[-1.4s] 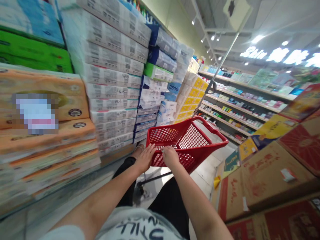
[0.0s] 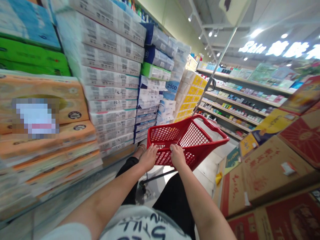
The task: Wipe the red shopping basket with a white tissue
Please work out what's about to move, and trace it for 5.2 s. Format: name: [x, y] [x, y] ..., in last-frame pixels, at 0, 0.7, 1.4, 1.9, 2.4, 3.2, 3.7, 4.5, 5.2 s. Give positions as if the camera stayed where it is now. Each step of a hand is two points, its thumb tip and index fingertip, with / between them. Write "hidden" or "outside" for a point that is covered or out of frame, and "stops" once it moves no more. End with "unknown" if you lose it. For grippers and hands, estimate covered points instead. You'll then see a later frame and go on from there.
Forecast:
white tissue: [173, 146] [173, 148] [174, 149] [174, 149] [169, 150] [165, 148] [166, 148] [160, 153] [165, 149]
red shopping basket cart: [185, 143] [185, 144] [193, 149] [192, 150] [189, 146] [185, 146] stops
left hand: [153, 157]/[157, 149] [152, 155]/[157, 147] [156, 156]/[159, 149] [159, 158]/[163, 149] [156, 157]/[159, 148] [156, 156]/[158, 148] [159, 154]/[158, 149] [154, 155]/[158, 150] [154, 156]/[159, 150]
right hand: [175, 152]/[171, 146] [173, 153]/[169, 145] [177, 156]/[173, 147] [174, 152]/[173, 146] [172, 153]/[169, 147] [169, 154]/[165, 147] [170, 154]/[165, 147] [160, 161]/[155, 154] [165, 157]/[161, 151]

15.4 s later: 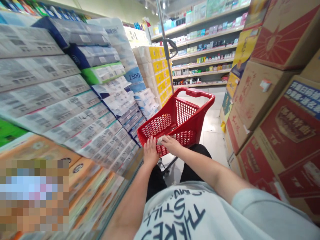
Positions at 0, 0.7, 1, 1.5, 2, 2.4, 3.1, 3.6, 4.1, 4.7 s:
white tissue: [161, 141] [159, 142] [160, 142] [160, 140] [162, 142] [164, 139] [162, 136] [165, 135] [177, 144] [172, 140]
left hand: [158, 152]/[155, 140] [159, 153]/[156, 141] [159, 154]/[156, 141] [159, 154]/[156, 142] [159, 154]/[156, 141] [159, 154]/[156, 141] [158, 153]/[156, 141] [157, 151]/[157, 138] [156, 145]/[154, 135] [161, 146]/[163, 136]
right hand: [164, 146]/[160, 145] [166, 145]/[159, 144] [166, 145]/[159, 142] [168, 142]/[160, 139] [169, 143]/[164, 143] [167, 141]/[163, 141] [166, 139]/[161, 137] [168, 138]/[163, 136] [174, 145]/[172, 146] [173, 143]/[170, 143]

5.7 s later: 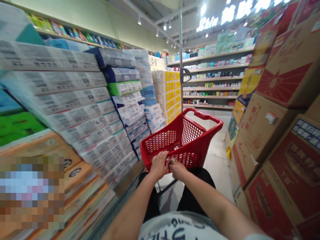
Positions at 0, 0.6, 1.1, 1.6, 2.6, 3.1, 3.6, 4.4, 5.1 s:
white tissue: hidden [170, 175] [171, 171] [177, 159] [172, 157] [170, 160] [173, 177] [168, 168] [168, 167]

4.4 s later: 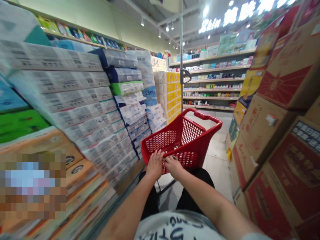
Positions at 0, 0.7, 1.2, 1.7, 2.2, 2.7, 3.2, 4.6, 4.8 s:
white tissue: [167, 167] [168, 165] [170, 178] [165, 159] [171, 174] [169, 171] [173, 174] [172, 170] [170, 172]

